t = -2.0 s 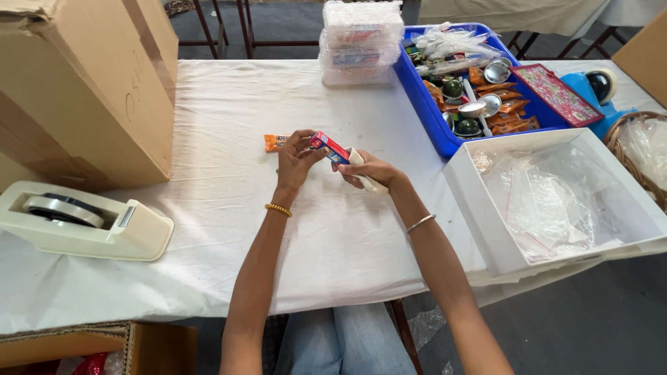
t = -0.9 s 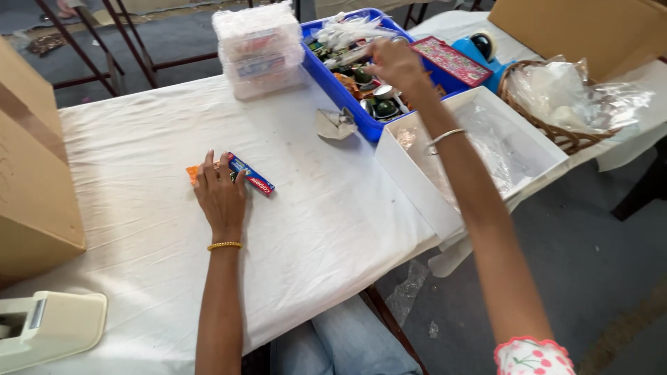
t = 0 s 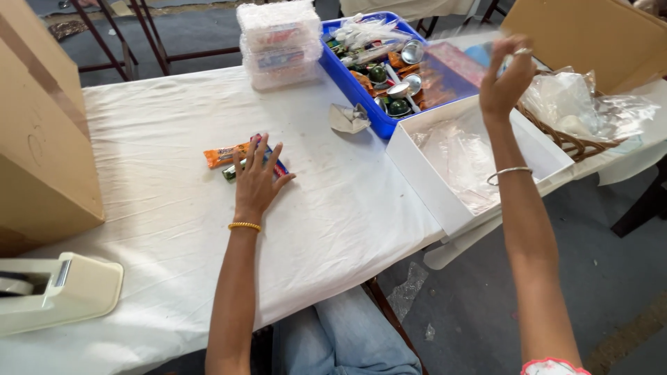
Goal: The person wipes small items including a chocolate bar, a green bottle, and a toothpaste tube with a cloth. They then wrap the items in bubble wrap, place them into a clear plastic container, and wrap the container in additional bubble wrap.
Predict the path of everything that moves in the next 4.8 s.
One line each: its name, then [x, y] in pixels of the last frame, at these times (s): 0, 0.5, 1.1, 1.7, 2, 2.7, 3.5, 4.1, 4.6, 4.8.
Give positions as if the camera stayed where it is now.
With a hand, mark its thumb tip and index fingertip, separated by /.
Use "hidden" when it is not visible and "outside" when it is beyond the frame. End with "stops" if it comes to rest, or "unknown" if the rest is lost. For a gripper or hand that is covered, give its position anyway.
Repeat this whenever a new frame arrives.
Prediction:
small clear plastic bag: [453, 71] [269, 132] [238, 165] [262, 142] [270, 143] [263, 130] [263, 155] [268, 167] [249, 178] [240, 168]
left hand: [298, 178]/[282, 145] [233, 146]/[234, 134] [189, 148]/[198, 157] [270, 157]/[253, 147] [267, 149]/[259, 151] [279, 156]/[275, 152] [253, 153]/[258, 130] [226, 161]/[257, 128] [209, 163]/[246, 130] [210, 155]/[231, 128]
right hand: [491, 45]/[495, 51] [285, 106]/[291, 105] [274, 148]/[270, 151] [274, 144]/[286, 151] [279, 141]/[291, 141] [282, 134]/[263, 129] [261, 171]/[257, 152] [241, 169]/[244, 136] [238, 196]/[231, 157] [238, 199]/[231, 170]

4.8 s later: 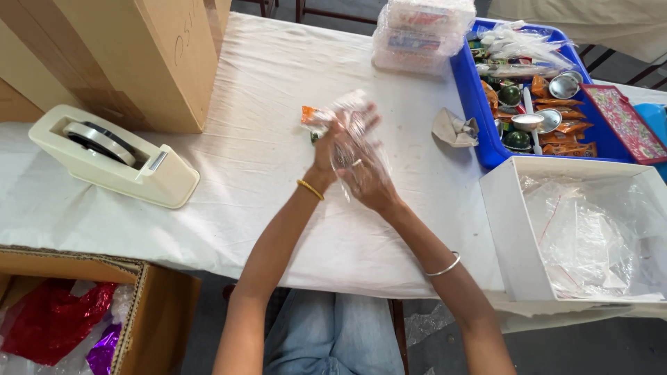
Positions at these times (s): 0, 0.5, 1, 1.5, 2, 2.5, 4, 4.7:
red and blue toothpaste box: [373, 133] [373, 133] [356, 149] [342, 132] [347, 129] [320, 121] [317, 123] [331, 126]
small green bottle: [316, 136] [316, 136] [316, 136] [316, 136] [316, 136] [316, 136] [395, 135] [363, 130]
small clear plastic bag: [352, 141] [295, 122] [299, 119] [347, 127] [366, 110] [338, 108] [333, 107] [350, 114]
left hand: [332, 117]/[358, 97] [247, 107]/[274, 90] [249, 109]/[278, 93] [311, 106]/[336, 91] [337, 107]/[340, 96] [326, 111]/[317, 96] [310, 106]/[315, 101] [346, 119]/[343, 113]
right hand: [338, 169]/[344, 140] [360, 158]/[380, 140] [370, 158]/[371, 143] [356, 159]/[367, 144] [362, 156]/[369, 138] [357, 152]/[362, 144] [382, 141]/[385, 127] [370, 148]/[388, 134]

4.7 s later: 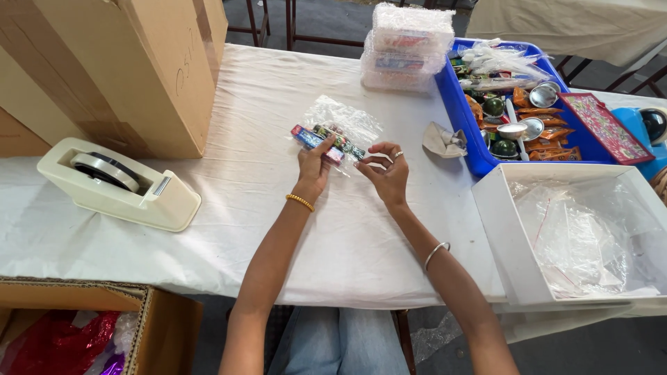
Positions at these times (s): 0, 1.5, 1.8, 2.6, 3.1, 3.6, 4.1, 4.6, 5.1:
red and blue toothpaste box: [317, 144] [277, 139] [277, 139] [286, 141] [306, 142] [316, 149] [323, 152] stops
small green bottle: [341, 143] [278, 126] [278, 127] [289, 129] [312, 131] [323, 138] [331, 140] stops
orange chocolate bar: hidden [341, 166] [330, 172] [351, 154] [350, 137] [355, 136] [357, 136] [352, 128] [337, 123]
small clear plastic bag: [337, 132] [294, 125] [295, 126] [303, 128] [324, 130] [333, 136] [343, 140] stops
left hand: [333, 137]/[330, 132] [289, 126]/[280, 118] [290, 128]/[281, 118] [300, 129]/[294, 122] [323, 137]/[318, 130] [336, 143]/[330, 137] [345, 146]/[339, 141] [345, 145]/[342, 140] [342, 141]/[340, 133]
right hand: [358, 163]/[373, 149] [365, 152]/[372, 142] [336, 187]/[338, 159] [353, 162]/[360, 149] [360, 149]/[365, 136] [366, 148]/[386, 139] [365, 146]/[387, 129] [367, 143]/[390, 129] [391, 131]/[402, 126]

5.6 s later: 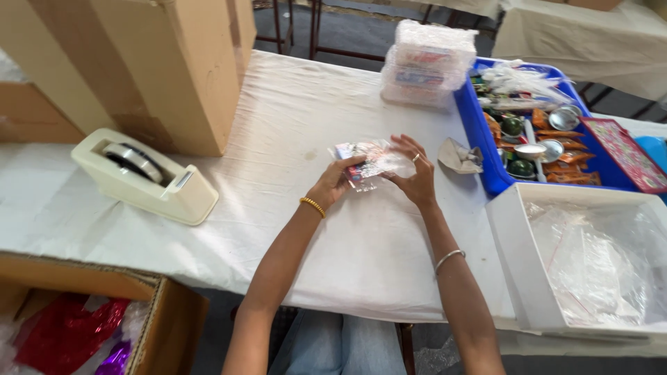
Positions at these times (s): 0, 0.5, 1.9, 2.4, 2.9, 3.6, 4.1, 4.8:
red and blue toothpaste box: [352, 167] [331, 170] [335, 163] [344, 162] [374, 162] [372, 171] stops
small green bottle: [365, 164] [342, 167] [347, 161] [356, 160] [385, 158] [387, 175] [379, 178] [380, 175]
orange chocolate bar: [379, 156] [355, 161] [360, 156] [367, 153] [395, 151] [402, 186] [396, 183] [396, 178]
small clear plastic bag: [370, 164] [344, 167] [348, 162] [356, 160] [387, 159] [390, 173] [382, 174] [384, 171]
clear hinged plastic container: hidden hidden outside [242, 95] [320, 115] [328, 128] stops
left hand: [360, 155]/[364, 153] [312, 141]/[336, 161] outside [213, 164]/[206, 148] [315, 145]/[317, 135] [392, 174]/[387, 146] [383, 164]/[382, 153] [374, 164]/[370, 165]
right hand: [379, 172]/[391, 149] [357, 185]/[356, 175] [354, 185]/[353, 178] [368, 177]/[367, 173] [415, 165]/[409, 157] [415, 154]/[422, 151] [401, 161]/[401, 157] [412, 167]/[413, 173]

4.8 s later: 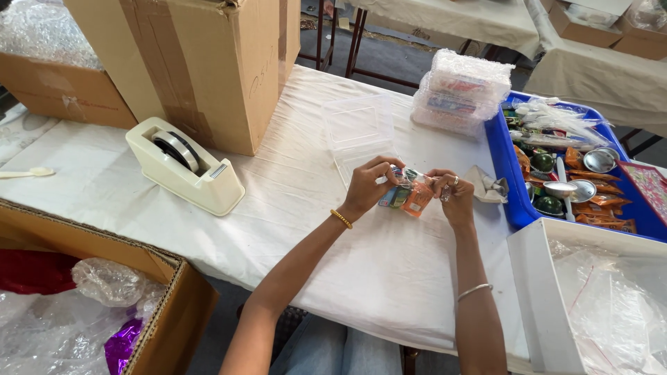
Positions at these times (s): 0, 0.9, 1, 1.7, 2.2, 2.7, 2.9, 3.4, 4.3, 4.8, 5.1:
red and blue toothpaste box: [391, 187] [386, 194] [387, 195] [385, 201] [384, 206] [416, 195] [422, 196] [434, 200] [399, 160] [389, 168] [396, 180]
small green bottle: [403, 192] [399, 196] [400, 197] [399, 202] [397, 204] [422, 179] [401, 185] [421, 186] [399, 150] [388, 160] [395, 173]
orange chocolate bar: [418, 197] [415, 203] [415, 203] [414, 206] [411, 202] [413, 166] [403, 169] [409, 170] [398, 135] [384, 149] [390, 164]
small clear plastic bag: [407, 189] [404, 193] [405, 194] [403, 199] [401, 196] [417, 175] [406, 176] [416, 181] [400, 147] [389, 158] [396, 172]
clear hinged plastic container: [359, 135] [359, 135] [359, 135] [359, 135] [359, 135] [359, 135] [359, 135] [359, 135] [396, 180] [396, 175] [402, 185]
left hand: [398, 181]/[395, 181] [396, 168]/[400, 161] [394, 170]/[398, 166] [398, 176]/[393, 157] [402, 189]/[398, 174] [419, 202]/[413, 180] [424, 203]/[421, 193] [425, 207]/[430, 186] [363, 173]/[361, 162] [370, 175]/[360, 163] [369, 180]/[367, 173]
right hand: [435, 188]/[435, 194] [427, 184]/[431, 179] [425, 182]/[430, 169] [432, 188]/[428, 190] [428, 184]/[427, 181] [412, 186]/[426, 171] [423, 177]/[428, 169] [444, 174]/[440, 173] [428, 144]/[423, 145] [413, 152]/[417, 154] [410, 152]/[424, 137]

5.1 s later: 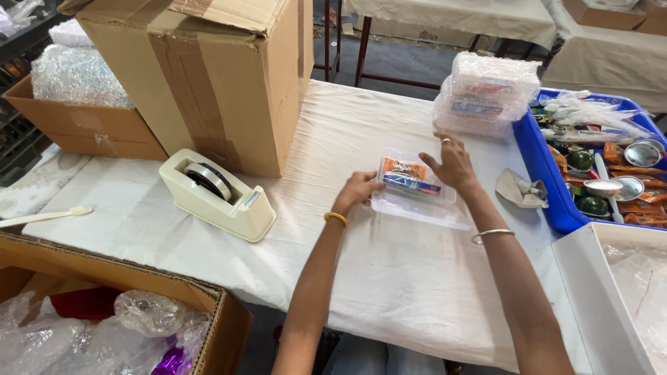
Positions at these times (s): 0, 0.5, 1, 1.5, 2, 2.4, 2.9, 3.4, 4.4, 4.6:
red and blue toothpaste box: [412, 184] [379, 166] [383, 176] [378, 177] [381, 175] [417, 158] stops
small green bottle: [411, 177] [388, 175] [384, 188] [378, 189] [379, 186] [419, 167] stops
orange chocolate bar: [404, 169] [404, 180] [393, 202] [389, 203] [386, 200] [421, 179] stops
small clear plastic bag: [411, 176] [391, 174] [386, 190] [382, 190] [382, 188] [418, 171] stops
clear hinged plastic container: [419, 190] [368, 171] [381, 187] [385, 171] [385, 171] [394, 168] [415, 162] [418, 163] [404, 171] [401, 174]
left hand: [384, 185]/[381, 179] [306, 141]/[327, 132] [351, 160]/[334, 148] [351, 159]/[352, 147] [352, 159]/[351, 145] [392, 186]/[387, 172] [406, 214]/[404, 181] [403, 209]/[392, 192] [389, 193]/[374, 183] [391, 188]/[372, 169]
right hand: [422, 154]/[437, 137] [414, 182]/[429, 186] [416, 192]/[428, 193] [381, 199]/[380, 178] [380, 204]/[379, 180] [424, 175]/[437, 159] [434, 180]/[448, 157] [437, 177]/[455, 154] [442, 184]/[441, 170] [430, 202]/[436, 179]

